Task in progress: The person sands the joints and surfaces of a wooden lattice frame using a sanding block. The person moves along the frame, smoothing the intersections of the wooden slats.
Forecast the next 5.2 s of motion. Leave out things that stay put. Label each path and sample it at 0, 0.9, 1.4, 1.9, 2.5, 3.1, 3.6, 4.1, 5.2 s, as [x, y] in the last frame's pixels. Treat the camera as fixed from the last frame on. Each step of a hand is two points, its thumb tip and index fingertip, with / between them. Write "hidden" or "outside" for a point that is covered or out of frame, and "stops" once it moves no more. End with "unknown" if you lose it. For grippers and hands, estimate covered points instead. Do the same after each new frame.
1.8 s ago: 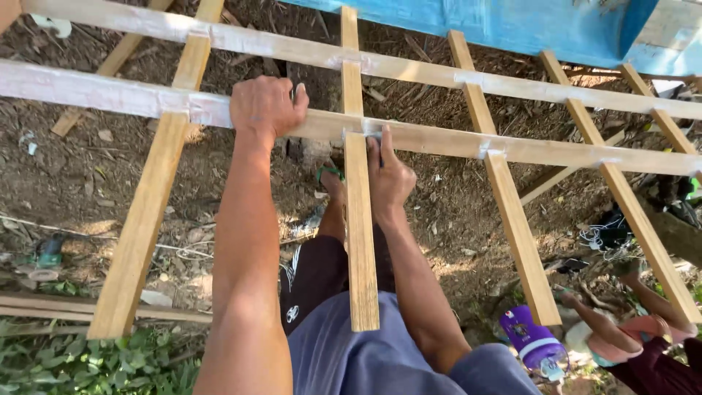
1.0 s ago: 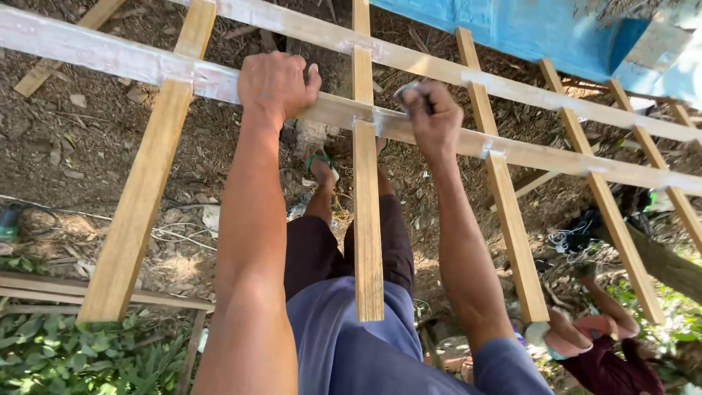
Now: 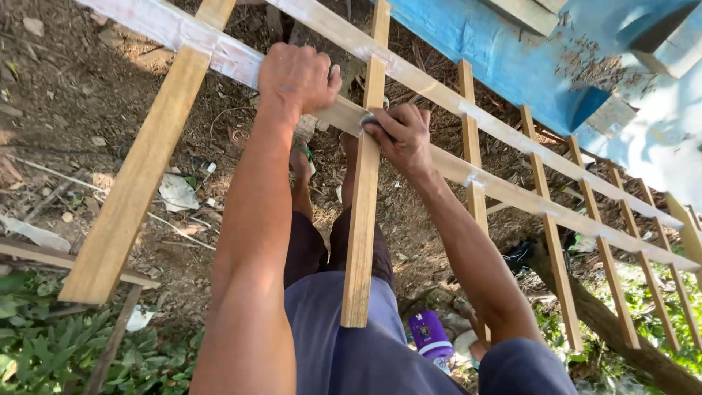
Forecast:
small grey folded sandpaper: [370, 121] [364, 123] [380, 136] [372, 136] [371, 133] [419, 131] [378, 123] [366, 82] [417, 82]
left hand: [339, 66]/[309, 86] [342, 66]/[312, 89] [341, 65]/[314, 91] [340, 64]/[310, 92] [341, 65]/[310, 89] [340, 66]/[310, 87] [334, 65]/[308, 90] [337, 61]/[320, 69] [332, 66]/[311, 72]
right hand: [366, 128]/[371, 110] [365, 121]/[366, 114] [384, 140]/[384, 136] [373, 136]/[369, 128] [378, 134]/[371, 129] [427, 128]/[419, 141] [376, 121]/[379, 115] [366, 79]/[362, 80] [415, 86]/[410, 76]

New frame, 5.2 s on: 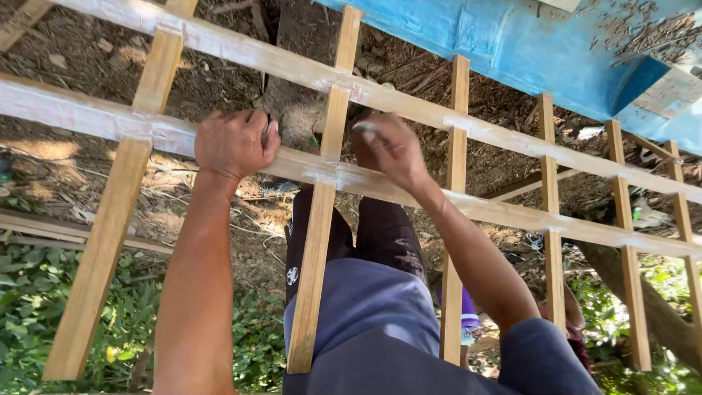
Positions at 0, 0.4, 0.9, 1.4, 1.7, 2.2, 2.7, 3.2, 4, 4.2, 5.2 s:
small grey folded sandpaper: [365, 129] [349, 168] [340, 170] [331, 165] [332, 166] [347, 170] [327, 164] [343, 169] [327, 160] [346, 168] [344, 169]
right hand: [364, 134]/[357, 125] [358, 173]/[347, 167] [347, 176]/[336, 170] [331, 172]/[327, 165] [337, 169]/[330, 165] [356, 177]/[346, 167] [335, 169]/[326, 163] [350, 177]/[342, 168] [332, 169]/[328, 162] [351, 174]/[345, 167] [344, 171]/[336, 166]

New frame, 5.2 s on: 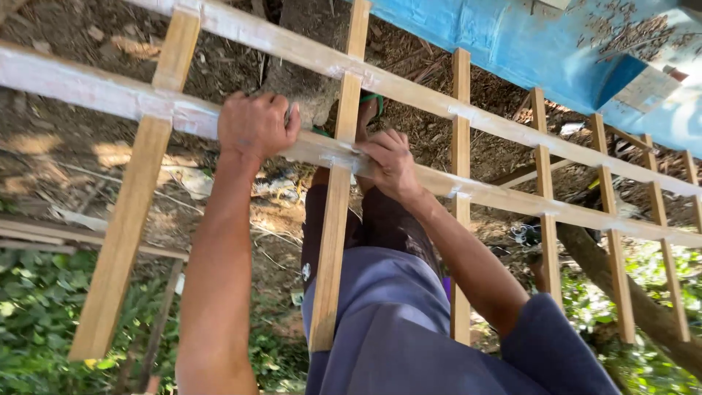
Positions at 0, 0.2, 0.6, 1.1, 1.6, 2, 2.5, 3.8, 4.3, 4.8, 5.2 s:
small grey folded sandpaper: [361, 151] [354, 150] [359, 153] [365, 153] [343, 147] [342, 146] [341, 149] [383, 161] [517, 181] [472, 161] [467, 146]
left hand: [296, 104]/[278, 109] [295, 104]/[279, 107] [295, 107]/[279, 112] [297, 107]/[280, 111] [293, 105]/[280, 109] [294, 108]/[281, 112] [294, 109]/[279, 110] [296, 103]/[282, 105] [298, 94]/[271, 114] [355, 150]/[344, 152] [210, 109]/[197, 126]
right hand: [360, 153]/[352, 148] [363, 153]/[350, 149] [365, 159]/[358, 152] [369, 161]/[363, 153] [346, 154]/[342, 150] [347, 151]/[340, 146] [348, 154]/[342, 148] [382, 170]/[374, 157] [528, 174]/[514, 162] [480, 149]/[466, 158] [469, 139]/[465, 140]

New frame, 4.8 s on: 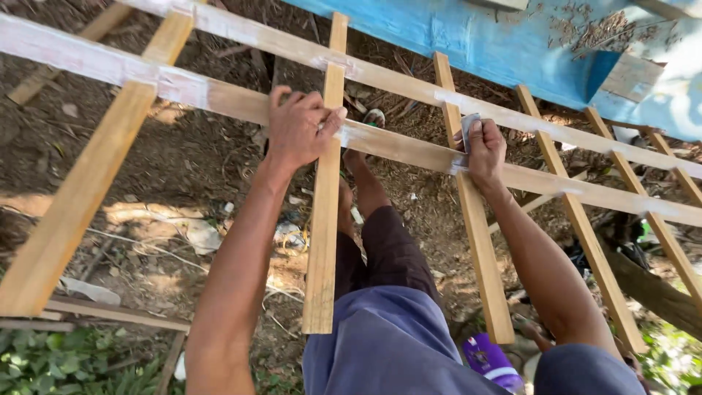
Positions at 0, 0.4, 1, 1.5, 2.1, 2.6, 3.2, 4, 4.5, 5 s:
small grey folded sandpaper: [469, 129] [459, 112] [357, 66] [366, 64] [347, 61] [355, 61] [366, 68] [368, 64] [360, 60] [361, 68]
left hand: [341, 112]/[332, 124] [195, 82]/[187, 118] [174, 68]/[183, 80] [170, 61]/[177, 79] [167, 59]/[173, 79] [167, 59]/[180, 76] [168, 61]/[175, 80] [171, 57]/[172, 64] stops
right hand: [474, 114]/[462, 128] [459, 103]/[456, 106] [355, 67]/[353, 51] [365, 68]/[363, 53] [338, 65]/[342, 52] [341, 63]/[343, 56] [353, 66]/[356, 59] [360, 60]/[360, 54] [349, 60]/[350, 49] [353, 74]/[357, 52]

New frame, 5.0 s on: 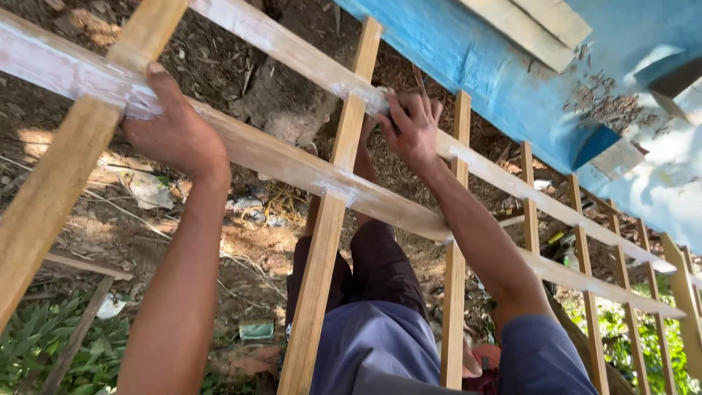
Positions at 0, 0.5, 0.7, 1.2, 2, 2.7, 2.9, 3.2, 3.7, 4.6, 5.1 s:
small grey folded sandpaper: [387, 110] [379, 110] [378, 105] [387, 112] [381, 107] [387, 112] [377, 104] [376, 102] [391, 116] [382, 99] [420, 22]
left hand: [155, 70]/[149, 73] [155, 71]/[151, 76] [154, 68]/[151, 77] [161, 73]/[162, 79] [154, 71]/[157, 74] [155, 65]/[163, 71] [155, 67]/[162, 70] [155, 70]/[156, 74] [153, 72]/[159, 76] [156, 74]/[159, 81] [163, 68]/[159, 82]
right hand: [377, 114]/[389, 90] [372, 114]/[382, 89] [370, 108]/[377, 81] [377, 114]/[387, 92] [376, 106]/[384, 86] [378, 113]/[388, 92] [372, 106]/[380, 84] [371, 104]/[378, 81] [381, 115]/[391, 97] [376, 98]/[385, 78] [437, 4]/outside

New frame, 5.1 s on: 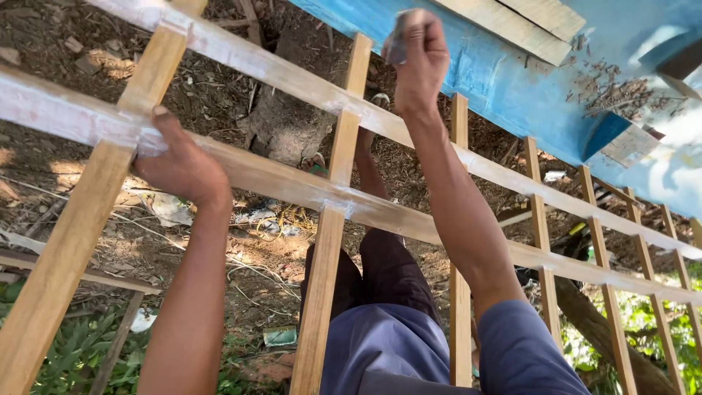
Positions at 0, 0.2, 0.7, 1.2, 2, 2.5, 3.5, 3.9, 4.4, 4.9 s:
small grey folded sandpaper: [398, 39] [418, 64] [357, 98] [345, 101] [343, 92] [284, 39] [337, 96] [334, 112] [337, 99] [323, 98]
left hand: [162, 110]/[160, 122] [160, 111]/[162, 123] [155, 119]/[161, 125] [151, 113]/[164, 124] [156, 111]/[169, 121] [159, 110]/[173, 120] [149, 120]/[168, 133] [145, 117]/[158, 129] [154, 119]/[136, 129] [148, 121]/[164, 131]
right hand: [412, 21]/[406, 16] [422, 52]/[419, 48] [353, 95]/[351, 93] [335, 95]/[342, 96] [324, 86]/[343, 94] [280, 32]/[275, 40] [331, 96]/[338, 91] [327, 109]/[336, 108] [330, 101]/[343, 96] [309, 102]/[324, 96]

